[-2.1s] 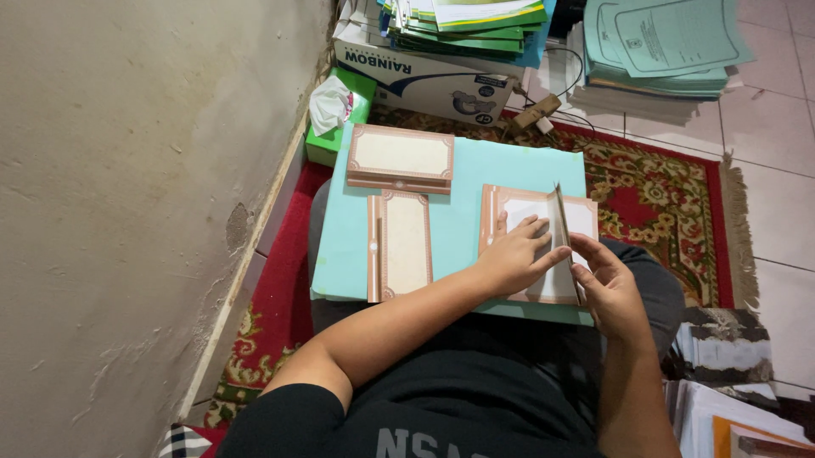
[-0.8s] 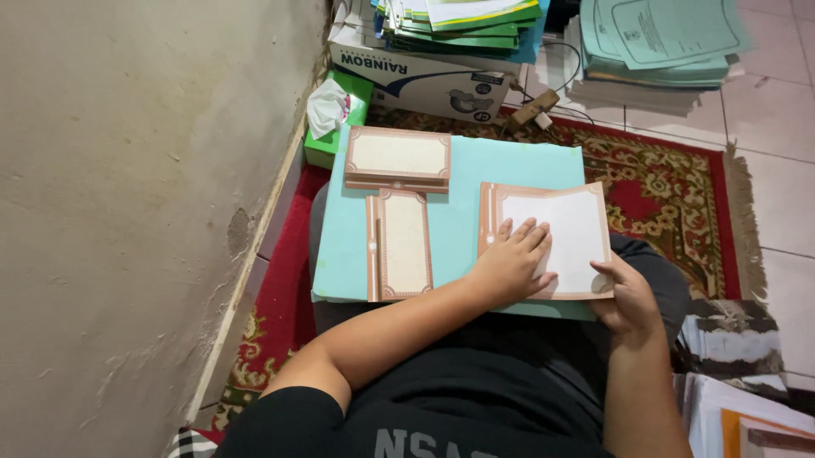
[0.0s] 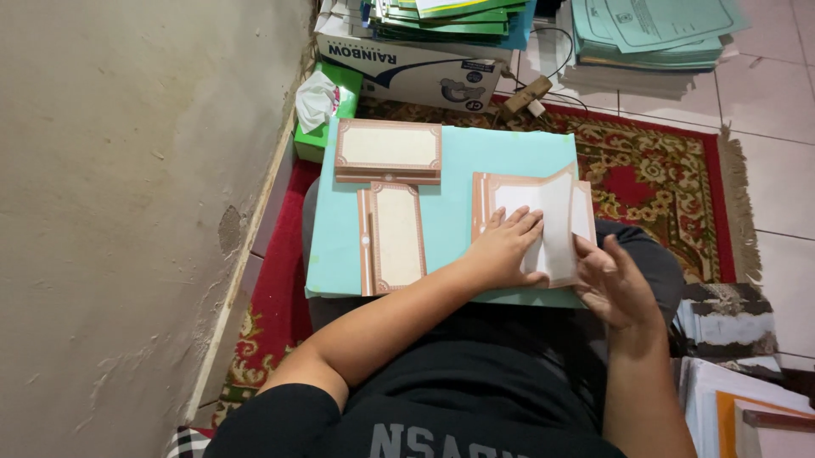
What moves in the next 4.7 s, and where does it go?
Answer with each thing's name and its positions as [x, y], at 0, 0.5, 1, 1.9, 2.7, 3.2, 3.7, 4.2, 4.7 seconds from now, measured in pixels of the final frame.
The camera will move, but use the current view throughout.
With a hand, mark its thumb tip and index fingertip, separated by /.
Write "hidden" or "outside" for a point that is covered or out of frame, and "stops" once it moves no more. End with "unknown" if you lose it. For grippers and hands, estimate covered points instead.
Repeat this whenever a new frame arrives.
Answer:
brown-bordered cream card: [537, 233] [515, 233] stops
left hand: [544, 281]/[543, 224] [512, 221]/[529, 196] [537, 221]/[539, 188] [526, 223]/[519, 187] [525, 223]/[521, 188] [523, 222]/[518, 186] [523, 221]/[519, 187] [523, 221]/[519, 187] [532, 211]/[535, 185]
right hand: [606, 236]/[565, 235] [525, 268]/[528, 238] [547, 272]/[535, 236] [537, 217]/[534, 180] [541, 220]/[538, 186] [546, 259]/[538, 217] [542, 253]/[533, 213] [537, 224]/[525, 188] [544, 281]/[536, 237]

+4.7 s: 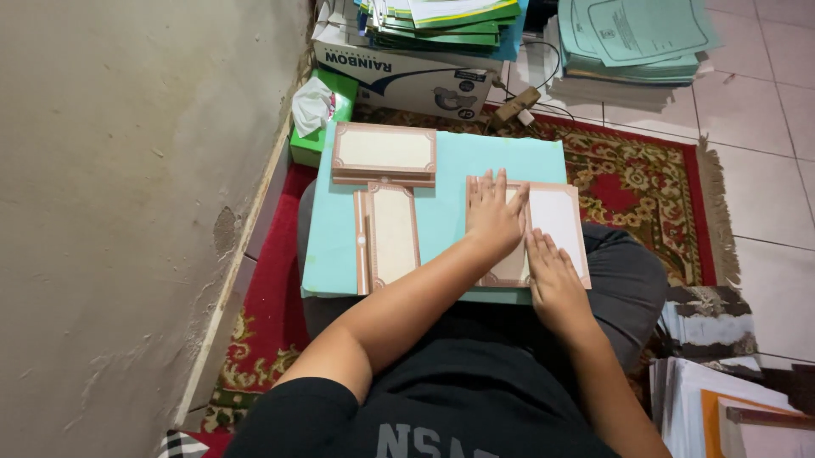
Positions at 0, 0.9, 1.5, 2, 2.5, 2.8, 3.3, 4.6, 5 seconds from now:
brown-bordered cream card: [503, 235] [502, 235] [502, 236] [503, 235] [504, 234] [505, 235] [508, 235] [401, 234] [393, 230]
left hand: [524, 211]/[526, 187] [519, 204]/[518, 177] [516, 204]/[517, 177] [517, 204]/[517, 177] [525, 231]/[525, 199] [527, 229]/[528, 197] [526, 272]/[541, 236] [425, 282]/[443, 262] [517, 268]/[533, 259]
right hand: [535, 280]/[527, 236] [528, 216]/[525, 181] [533, 260]/[524, 221] [534, 251]/[527, 211] [532, 229]/[528, 192] [535, 251]/[529, 212] [561, 230]/[551, 222] [556, 228]/[552, 225] [547, 230]/[546, 227]

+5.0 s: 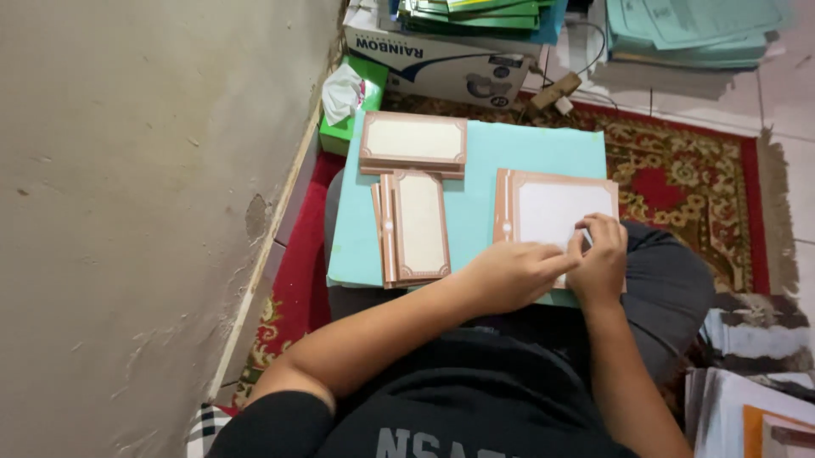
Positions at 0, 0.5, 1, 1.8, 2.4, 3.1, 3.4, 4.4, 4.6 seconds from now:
brown-bordered cream card: [562, 224] [562, 224] [561, 236] [566, 229] [546, 230] [533, 234] stops
left hand: [545, 272]/[562, 264] [559, 257]/[566, 225] [558, 263]/[565, 243] [561, 282]/[564, 229] [534, 224]/[560, 185] [549, 222]/[550, 190] stops
right hand: [580, 232]/[579, 229] [583, 237]/[584, 227] [607, 246]/[623, 227] [628, 245]/[598, 230] [523, 298]/[542, 259] [563, 249]/[554, 211] [560, 238]/[557, 199] [555, 217]/[548, 183] [562, 252]/[559, 210]

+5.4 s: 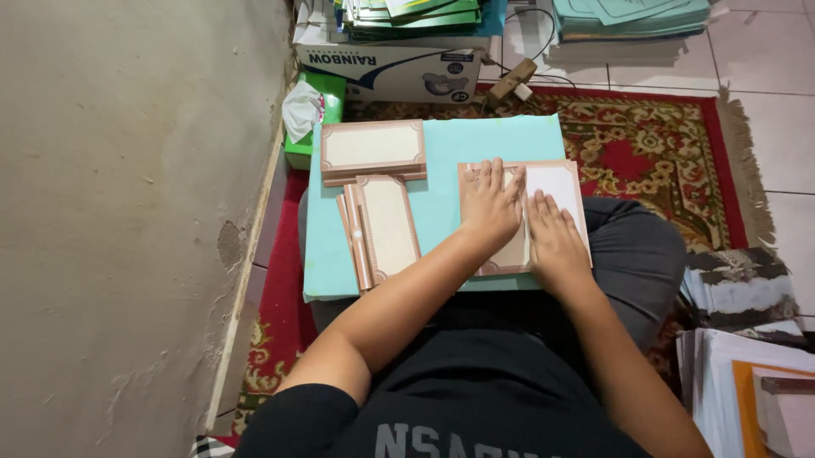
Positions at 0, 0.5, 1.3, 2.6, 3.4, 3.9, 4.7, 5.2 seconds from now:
brown-bordered cream card: [499, 220] [498, 219] [504, 218] [500, 221] [502, 219] [499, 220] [500, 217] [429, 217]
left hand: [518, 198]/[520, 168] [516, 194]/[517, 167] [515, 195]/[514, 165] [512, 199]/[512, 167] [513, 199]/[517, 170] [514, 200]/[519, 170] [529, 280]/[538, 231] [472, 275]/[484, 257]
right hand: [536, 241]/[528, 199] [530, 218]/[520, 181] [529, 206]/[519, 170] [534, 249]/[519, 213] [530, 211]/[520, 172] [538, 266]/[528, 222] [552, 213]/[538, 207] [549, 212]/[539, 205]

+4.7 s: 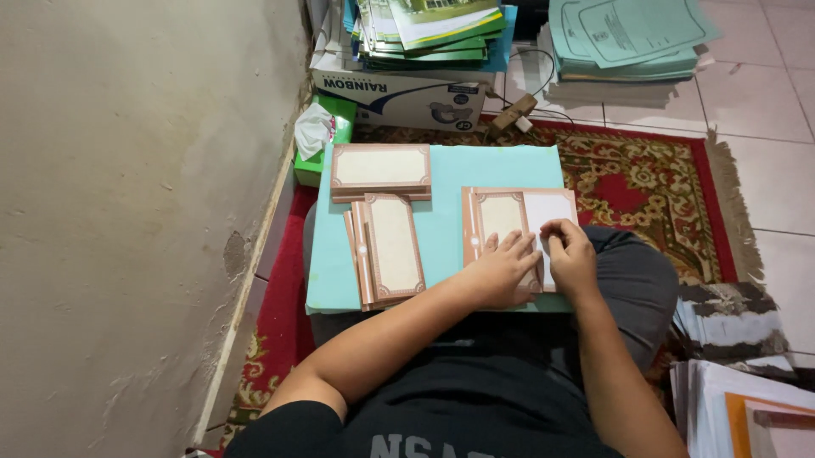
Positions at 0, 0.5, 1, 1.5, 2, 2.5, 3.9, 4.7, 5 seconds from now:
brown-bordered cream card: [503, 240] [436, 236] [372, 248] stops
brown-bordered cream card: [548, 216] [548, 216] [548, 216] [548, 216] [548, 216] [515, 239] [521, 223] stops
left hand: [530, 302]/[540, 255] [476, 293]/[490, 276] [490, 411]/[522, 385] [550, 338]/[537, 333] [526, 260]/[533, 236] [531, 272]/[525, 231] [525, 284]/[527, 240] stops
right hand: [554, 238]/[540, 232] [550, 237]/[541, 230] [549, 239]/[542, 233] [543, 240]/[537, 236] [539, 239]/[535, 234] [569, 250]/[581, 240] [576, 245]/[556, 237] [571, 257]/[533, 254] [568, 262]/[534, 256]

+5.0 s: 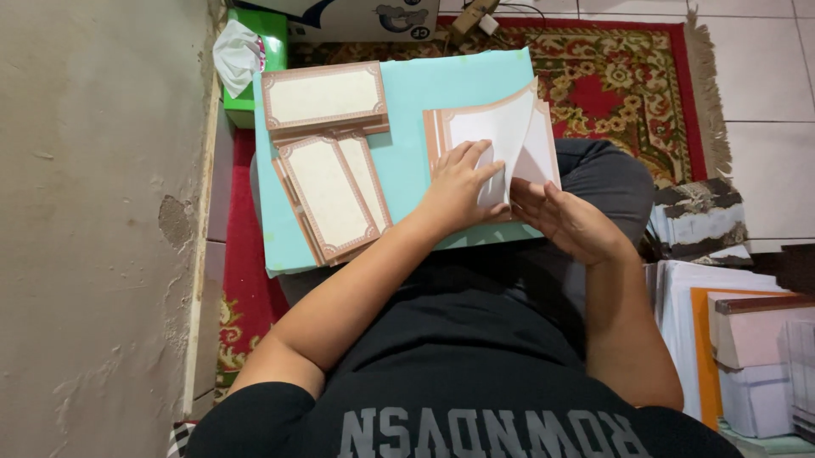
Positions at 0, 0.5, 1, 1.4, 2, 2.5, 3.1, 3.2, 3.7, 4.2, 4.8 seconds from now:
brown-bordered cream card: [495, 155] [488, 159] [481, 161] [474, 166] stops
left hand: [501, 210]/[501, 165] [494, 199]/[501, 167] [507, 183]/[512, 164] [499, 160]/[506, 127] [497, 156]/[495, 117] [493, 155]/[493, 117] [493, 157]/[488, 117] stops
right hand: [548, 185]/[510, 182] [502, 223]/[501, 203] [471, 245]/[482, 206] [486, 250]/[485, 207] [518, 198]/[504, 157] [512, 168]/[500, 129] [502, 151]/[498, 115] [502, 142]/[495, 107] [512, 185]/[501, 147] [505, 164]/[497, 122] [503, 150]/[488, 112]

